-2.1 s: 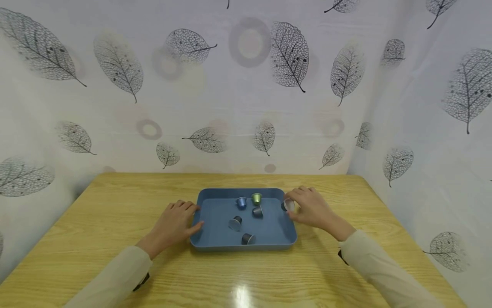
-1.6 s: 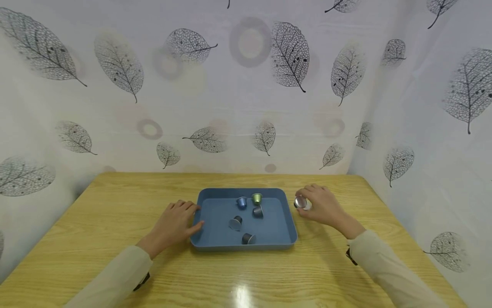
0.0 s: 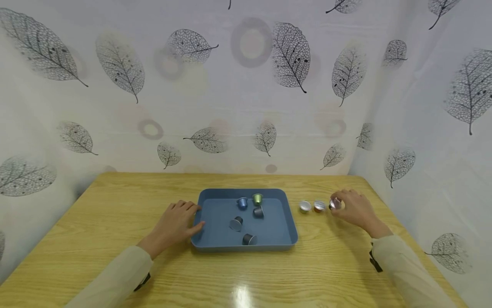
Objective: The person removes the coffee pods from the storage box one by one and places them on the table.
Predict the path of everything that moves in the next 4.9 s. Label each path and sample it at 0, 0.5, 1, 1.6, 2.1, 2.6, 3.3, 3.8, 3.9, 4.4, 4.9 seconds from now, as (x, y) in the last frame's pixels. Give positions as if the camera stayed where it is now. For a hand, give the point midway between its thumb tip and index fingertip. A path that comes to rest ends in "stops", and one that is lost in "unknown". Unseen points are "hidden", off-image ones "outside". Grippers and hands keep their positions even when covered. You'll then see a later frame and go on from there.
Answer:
right hand: (332, 206) (333, 209) (332, 209) (332, 208) (331, 207) (328, 203) (314, 207) (302, 210) (301, 210) (288, 211) (275, 214)

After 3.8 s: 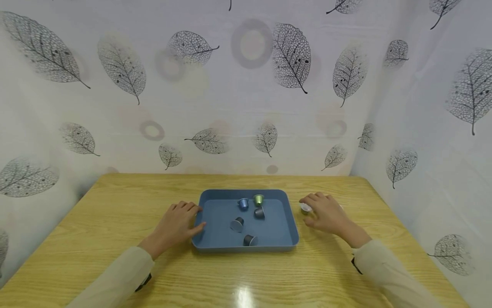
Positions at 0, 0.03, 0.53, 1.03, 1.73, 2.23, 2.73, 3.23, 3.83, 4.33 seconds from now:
right hand: (303, 211) (302, 211) (289, 212) (276, 215) (265, 214) stops

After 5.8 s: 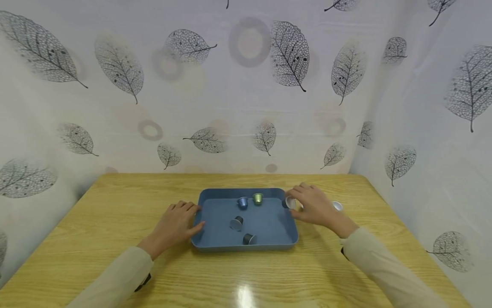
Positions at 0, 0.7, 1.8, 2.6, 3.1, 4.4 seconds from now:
black coffee pod with silver lid: (288, 203) (301, 208) (309, 217) (308, 219) (308, 219) hidden
right hand: (288, 205) (299, 211) (307, 219) (308, 219) (308, 219) (286, 218)

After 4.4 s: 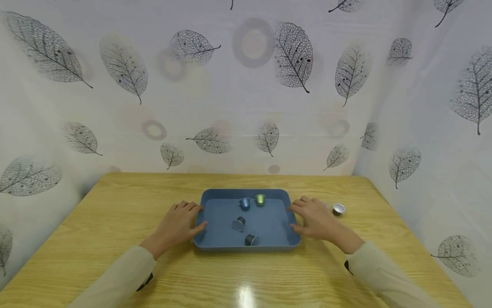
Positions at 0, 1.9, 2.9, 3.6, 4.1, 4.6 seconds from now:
black coffee pod with silver lid: (251, 240) (251, 240) (250, 237) (250, 236) (250, 236) (255, 230)
right hand: (289, 220) (249, 236) (250, 238) (251, 239) (251, 237) (253, 233)

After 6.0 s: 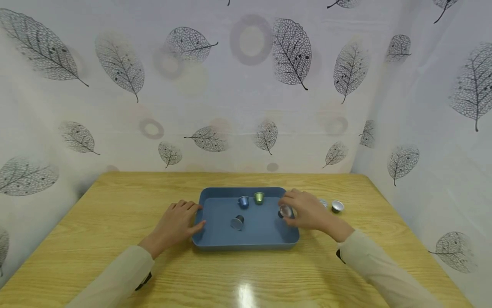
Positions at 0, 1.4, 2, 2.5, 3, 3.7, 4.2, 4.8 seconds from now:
black coffee pod with silver lid: (284, 212) (320, 207) (325, 214) stops
right hand: (281, 213) (316, 210) (322, 216) (322, 219) (322, 220) (322, 217) (316, 216) (299, 216)

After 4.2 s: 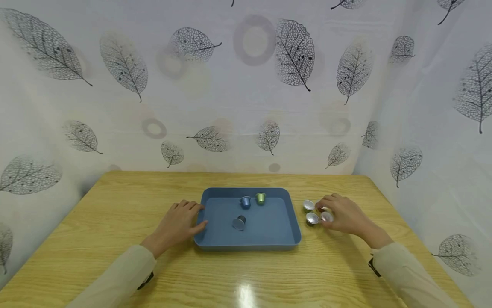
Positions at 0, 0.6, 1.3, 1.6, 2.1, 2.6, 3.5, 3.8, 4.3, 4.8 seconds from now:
right hand: (318, 217) (301, 217) (280, 221) (272, 223) (258, 224) (247, 224) (237, 226) stops

